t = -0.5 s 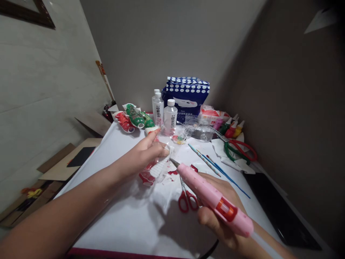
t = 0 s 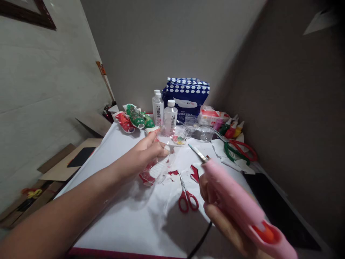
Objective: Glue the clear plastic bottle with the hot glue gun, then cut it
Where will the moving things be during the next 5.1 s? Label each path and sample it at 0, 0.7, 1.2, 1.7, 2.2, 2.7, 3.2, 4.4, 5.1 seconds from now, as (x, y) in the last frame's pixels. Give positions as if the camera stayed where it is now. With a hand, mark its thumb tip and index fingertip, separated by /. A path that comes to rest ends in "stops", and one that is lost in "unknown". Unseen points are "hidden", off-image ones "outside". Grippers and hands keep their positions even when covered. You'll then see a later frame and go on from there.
pink hot glue gun: (240, 203) (237, 173) (239, 164) (243, 157) (222, 168) (231, 169) (254, 192) (221, 193) (216, 195)
clear plastic bottle with white strip: (154, 171) (177, 182) (176, 186) (172, 176) (171, 148) (164, 144) (179, 193) (180, 177) (176, 171)
left hand: (169, 149)/(165, 130) (190, 188)/(183, 153) (187, 190)/(190, 163) (176, 161)/(179, 151) (185, 167)/(178, 138) (176, 152)/(180, 147) (191, 208)/(180, 200) (190, 183)/(178, 154) (183, 172)/(175, 147)
right hand: (201, 199)/(205, 198) (189, 177)/(205, 167) (202, 164)/(207, 174) (212, 160)/(217, 156) (198, 168)/(198, 165) (210, 163)/(208, 162) (207, 186)/(215, 151) (191, 183)/(191, 169) (188, 185)/(185, 176)

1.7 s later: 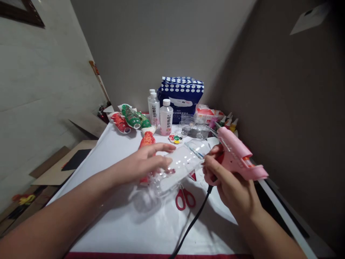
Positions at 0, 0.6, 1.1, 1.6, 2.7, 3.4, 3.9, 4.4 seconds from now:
pink hot glue gun: (236, 153) (217, 163) (225, 164) (246, 184) (217, 187) (212, 190) (225, 180) (209, 185)
clear plastic bottle with white strip: (170, 173) (167, 146) (160, 142) (176, 189) (177, 174) (173, 169) (168, 168) (162, 166)
left hand: (173, 159)/(176, 149) (182, 163)/(174, 136) (172, 150)/(176, 145) (188, 203)/(178, 196) (187, 180)/(175, 152) (180, 169)/(172, 146) unknown
right hand: (207, 156)/(212, 152) (194, 164)/(194, 161) (205, 159)/(204, 158) (203, 181)/(209, 148) (188, 180)/(188, 166) (185, 182)/(182, 173) (199, 183)/(192, 168) (200, 199)/(197, 207)

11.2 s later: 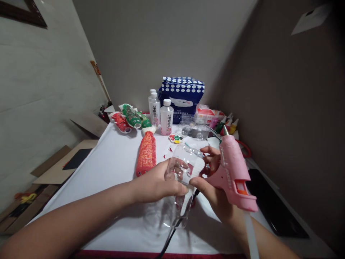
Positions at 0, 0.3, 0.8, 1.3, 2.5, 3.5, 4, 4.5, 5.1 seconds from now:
pink hot glue gun: (234, 168) (235, 165) (232, 154) (208, 165) (258, 166) (220, 189) (211, 195) (210, 196) (204, 200)
clear plastic bottle with white strip: (176, 184) (174, 192) (168, 193) (165, 149) (177, 175) (180, 185) (175, 181) stops
left hand: (188, 191)/(188, 171) (187, 200)/(185, 176) (179, 193)/(187, 167) (177, 164)/(164, 137) (166, 175)/(165, 158) (180, 189)/(175, 175) (178, 191)/(173, 171) (179, 186)/(172, 170) (179, 181)/(158, 156)
right hand: (189, 176)/(204, 151) (191, 171)/(204, 162) (211, 154)/(211, 165) (186, 173)/(193, 173) (215, 168)/(219, 162) (197, 190)/(189, 175) (194, 201)/(180, 180) (193, 198)/(182, 179) (191, 205)/(178, 185)

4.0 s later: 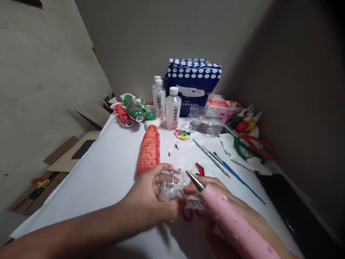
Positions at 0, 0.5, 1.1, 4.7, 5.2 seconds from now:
pink hot glue gun: (236, 224) (234, 224) (224, 229) hidden hidden
clear plastic bottle with white strip: (182, 192) (181, 192) (182, 189) (174, 174) (176, 171)
left hand: (185, 205)/(179, 177) (187, 200)/(178, 176) (188, 193)/(161, 155) (172, 187)/(169, 160) (170, 184)/(167, 156)
right hand: (208, 226)/(189, 195) (206, 219)/(192, 194) (204, 230)/(187, 204) unknown

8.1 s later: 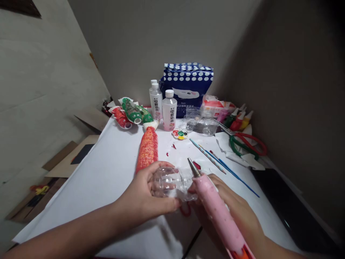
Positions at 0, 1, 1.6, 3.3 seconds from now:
pink hot glue gun: (218, 214) (221, 220) (205, 238) (224, 213)
clear plastic bottle with white strip: (179, 185) (176, 182) (179, 178) (171, 170)
left hand: (183, 203)/(174, 171) (179, 185)/(172, 169) (169, 172)/(167, 166) (170, 179)/(155, 160)
right hand: (203, 203)/(191, 195) (196, 205)/(187, 192) (200, 211)/(178, 199) (207, 221)/(189, 215)

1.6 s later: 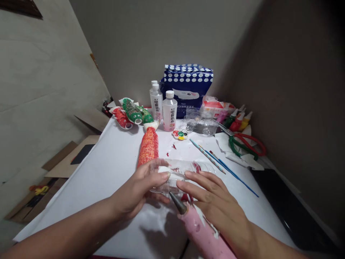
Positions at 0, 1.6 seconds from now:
pink hot glue gun: (205, 236) (224, 211)
clear plastic bottle with white strip: (180, 178) (172, 170)
left hand: (170, 172)/(167, 166) (171, 179)/(156, 160)
right hand: (200, 210)/(179, 199) (207, 219)/(189, 214)

